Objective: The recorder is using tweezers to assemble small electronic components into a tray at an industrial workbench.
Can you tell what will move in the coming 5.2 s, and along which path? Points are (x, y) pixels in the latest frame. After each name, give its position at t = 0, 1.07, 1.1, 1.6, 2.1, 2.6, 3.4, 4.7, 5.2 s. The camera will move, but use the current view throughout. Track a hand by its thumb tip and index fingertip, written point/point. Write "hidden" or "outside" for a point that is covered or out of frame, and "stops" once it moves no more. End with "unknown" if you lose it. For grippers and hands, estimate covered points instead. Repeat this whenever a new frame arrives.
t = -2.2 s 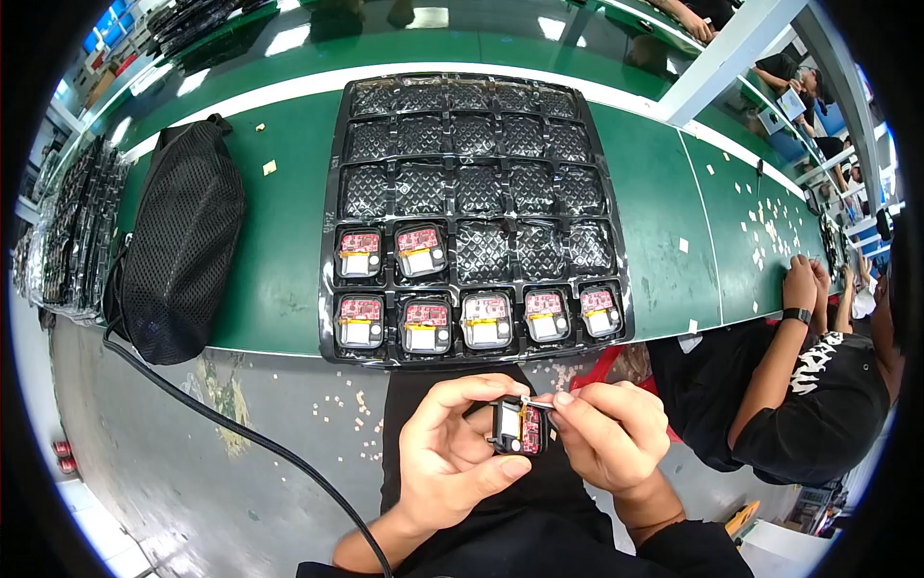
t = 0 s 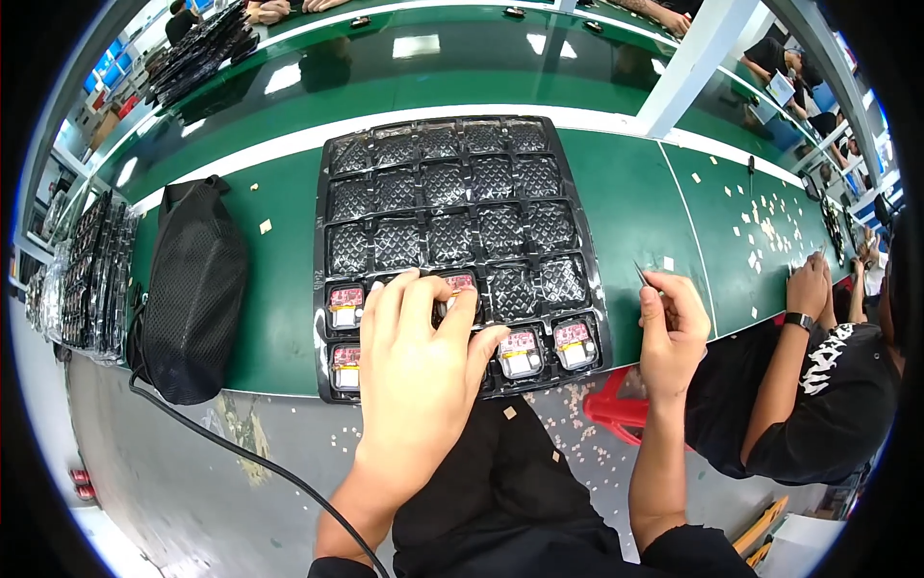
metal tweezers: (644, 279) (682, 300) (687, 298) (660, 429) (550, 473) (498, 438) (504, 438) (500, 441) (544, 488)
black module with red circuit board: hidden (690, 278) (690, 278) (620, 386) (481, 464) (468, 457) (470, 461) (472, 463) (486, 465)
left hand: (496, 335)/(469, 298) (571, 509)/(590, 496) (572, 508)/(589, 494) (554, 494)/(533, 447) (483, 512)/(470, 427) (472, 496)/(448, 419) (474, 497)/(453, 419) (495, 499)/(462, 427) (518, 482)/(470, 446)
right hand: (645, 288)/(646, 277) (672, 304)/(694, 283) (676, 300)/(705, 275) (594, 419)/(647, 361) (502, 528)/(528, 433) (530, 449)/(510, 428) (519, 445)/(513, 431) (515, 446)/(508, 432) (491, 506)/(505, 455)

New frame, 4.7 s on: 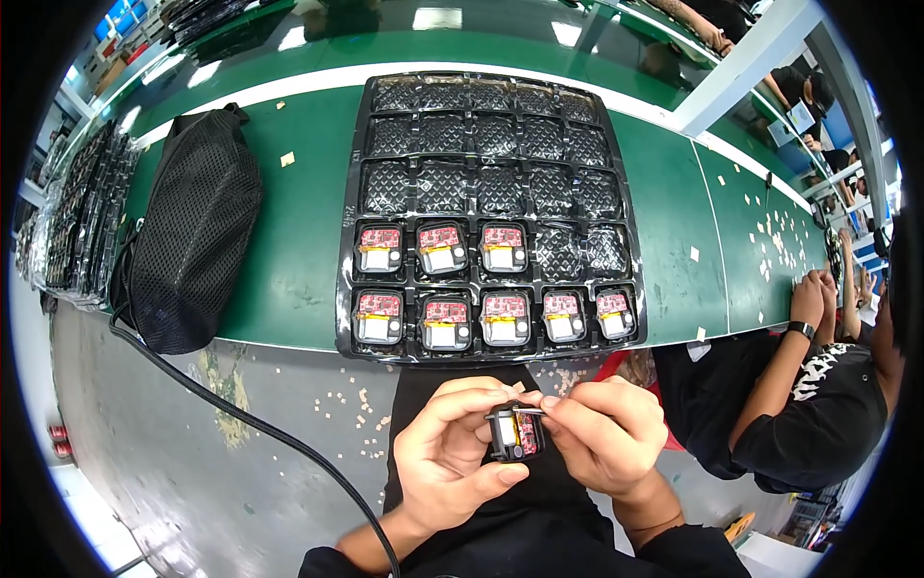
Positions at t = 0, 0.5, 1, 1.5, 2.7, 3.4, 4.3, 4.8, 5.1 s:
metal tweezers: (531, 412) (582, 462) (605, 294) (568, 286) (679, 254) (709, 292) (530, 410) (514, 404) (514, 406)
black module with red circuit board: (514, 432) (528, 435) (590, 263) (556, 249) stops
black module with red circuit board: hidden hidden hidden hidden hidden (706, 279) (491, 432) stops
left hand: (528, 474)/(500, 393) (547, 456)/(508, 414) (552, 458)/(533, 434) (570, 447)/(576, 423) (559, 426)/(562, 412) (554, 430)/(562, 418) (489, 473)/(477, 386) (483, 467)/(470, 378) (502, 467)/(483, 383)
right hand: (543, 418)/(545, 402) (522, 481)/(545, 425) (612, 294)/(614, 267) (579, 293)/(573, 267) (668, 256)/(667, 233) (697, 283)/(712, 267) (530, 435)/(536, 394) (539, 415)/(540, 403) (537, 413)/(539, 405)

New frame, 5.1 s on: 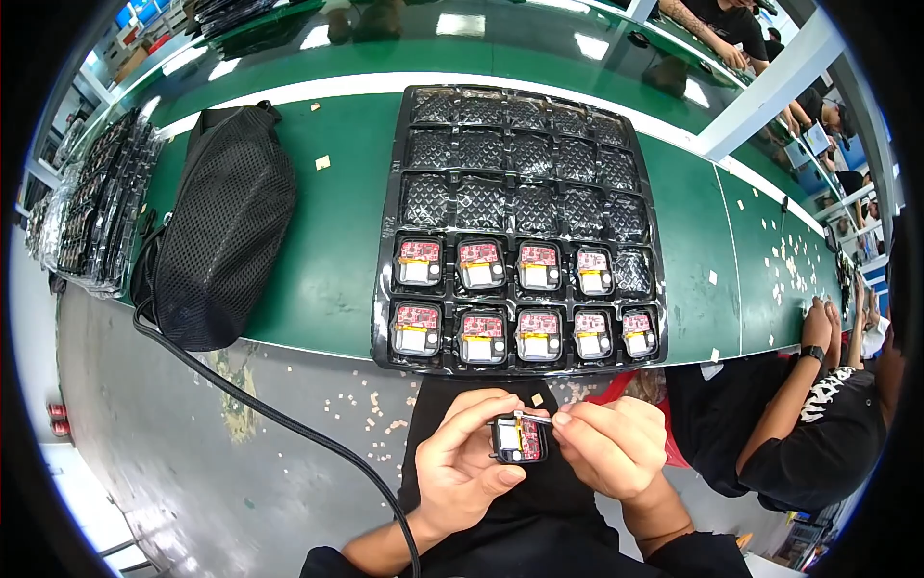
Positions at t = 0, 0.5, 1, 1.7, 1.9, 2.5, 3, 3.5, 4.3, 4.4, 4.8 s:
metal tweezers: (539, 419) (543, 422) (542, 418) (533, 416) (570, 432) (638, 299) (691, 253) (686, 264) (685, 263) (685, 263) (737, 300)
black module with red circuit board: (518, 439) (518, 440) (516, 437) (518, 434) (528, 444) (637, 281) (636, 272) stops
left hand: (526, 477)/(511, 396) (527, 477)/(514, 395) (524, 470)/(509, 390) (529, 465)/(508, 386) (553, 480)/(519, 408) (580, 467)/(579, 442) (568, 450)/(577, 429) stops
right hand: (559, 426)/(563, 419) (555, 429)/(565, 418) (555, 424)/(562, 413) (558, 421)/(556, 413) (563, 443)/(577, 417) (650, 313)/(650, 289) (694, 264)/(699, 255) (683, 270)/(691, 265) (683, 270)/(689, 263) (683, 270)/(689, 263) (730, 301)/(746, 290)

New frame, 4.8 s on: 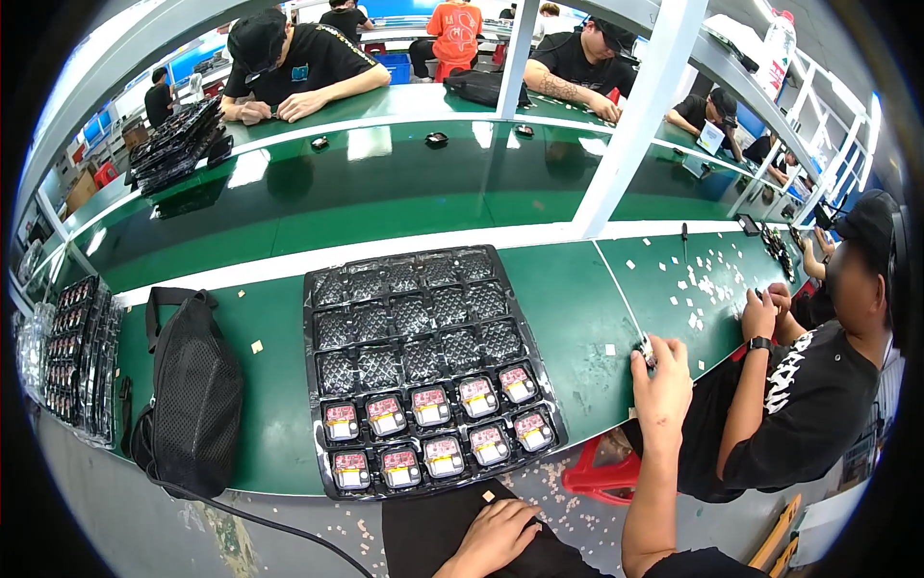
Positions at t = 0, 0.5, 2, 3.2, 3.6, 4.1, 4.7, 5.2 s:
metal tweezers: (648, 351) (569, 508) (481, 515) (483, 512) (479, 512) (574, 406) (570, 373) (560, 372)
black module with red circuit board: (644, 353) (529, 491) (455, 532) (455, 529) (457, 528) (353, 417) (336, 371) (335, 371)
left hand: (540, 528)/(535, 512) (512, 553)/(496, 515) (470, 560)/(451, 501) (467, 548)/(443, 497) (472, 548)/(444, 497) (374, 435)/(348, 419) (342, 384)/(335, 370) (354, 386)/(348, 370)
right hand: (641, 355)/(655, 338) (517, 524)/(542, 467) (494, 515)/(490, 503) (511, 508)/(496, 503) (498, 511)/(492, 503) (579, 414)/(580, 405) (579, 376)/(578, 371) (573, 376)/(572, 371)

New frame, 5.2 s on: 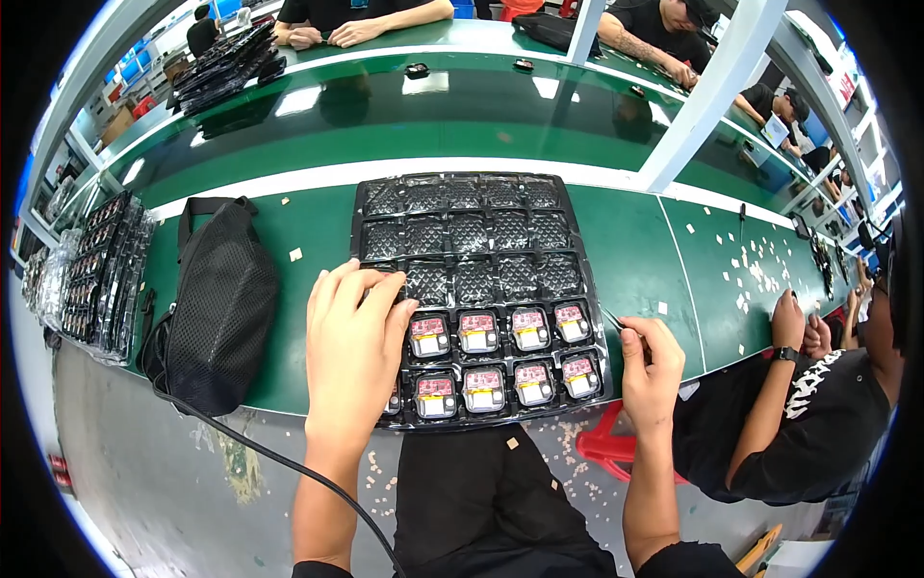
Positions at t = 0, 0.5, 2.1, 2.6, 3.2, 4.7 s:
metal tweezers: (614, 321) (606, 308) (674, 398) (553, 477) (513, 459) (514, 458)
black module with red circuit board: hidden hidden (649, 357) (497, 484) (494, 476) (497, 472)
left hand: (399, 301)/(395, 283) (578, 529)/(588, 522) (563, 516)/(570, 492) (498, 518)/(485, 454) (506, 508)/(474, 451) (512, 498)/(481, 448)
right hand: (626, 328)/(626, 323) (620, 319)/(621, 315) (640, 384)/(664, 341) (513, 522)/(539, 457) (539, 464)/(531, 451) (544, 468)/(530, 454)

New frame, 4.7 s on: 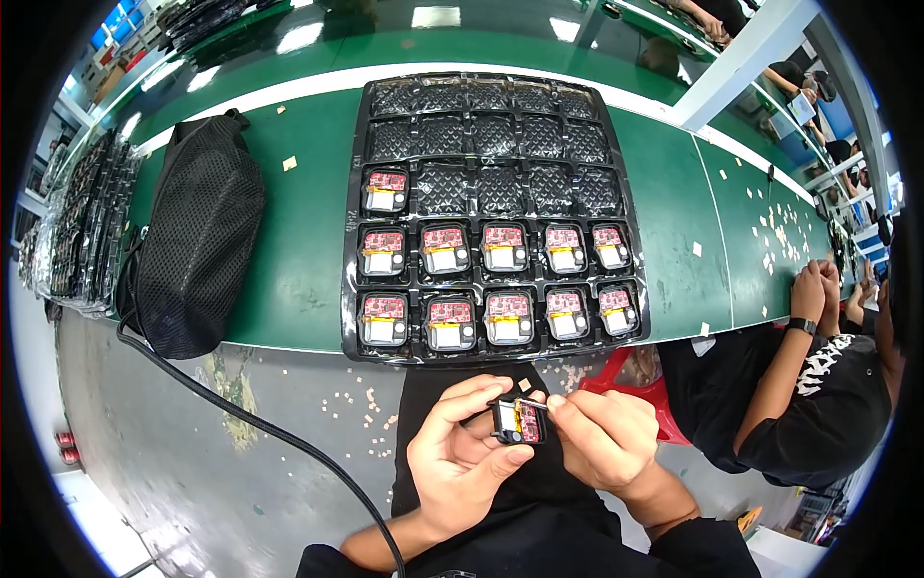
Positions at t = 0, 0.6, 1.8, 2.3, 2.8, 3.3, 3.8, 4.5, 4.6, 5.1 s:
metal tweezers: (534, 403) (559, 391) (650, 277) (649, 274) (649, 275) (650, 274) (665, 250) (708, 301) (724, 287) (717, 278)
black module with red circuit board: (520, 420) (513, 430) (452, 188) (460, 190) (446, 183) stops
left hand: (532, 452)/(500, 389) (532, 469)/(486, 390) (465, 220)/(447, 195) (465, 209)/(448, 205) (450, 215)/(450, 196) (582, 428)/(608, 411) (576, 455)/(590, 444) (570, 444)/(580, 434) (570, 445)/(581, 436) (577, 465)/(597, 452)
right hand: (566, 416)/(554, 399) (570, 401)/(575, 385) (646, 286)/(654, 271) (648, 286)/(654, 272) (647, 286)/(653, 271) (651, 284)/(654, 271) (665, 262)/(661, 255) (699, 291)/(716, 280) (710, 272)/(733, 267) (707, 265)/(719, 264)

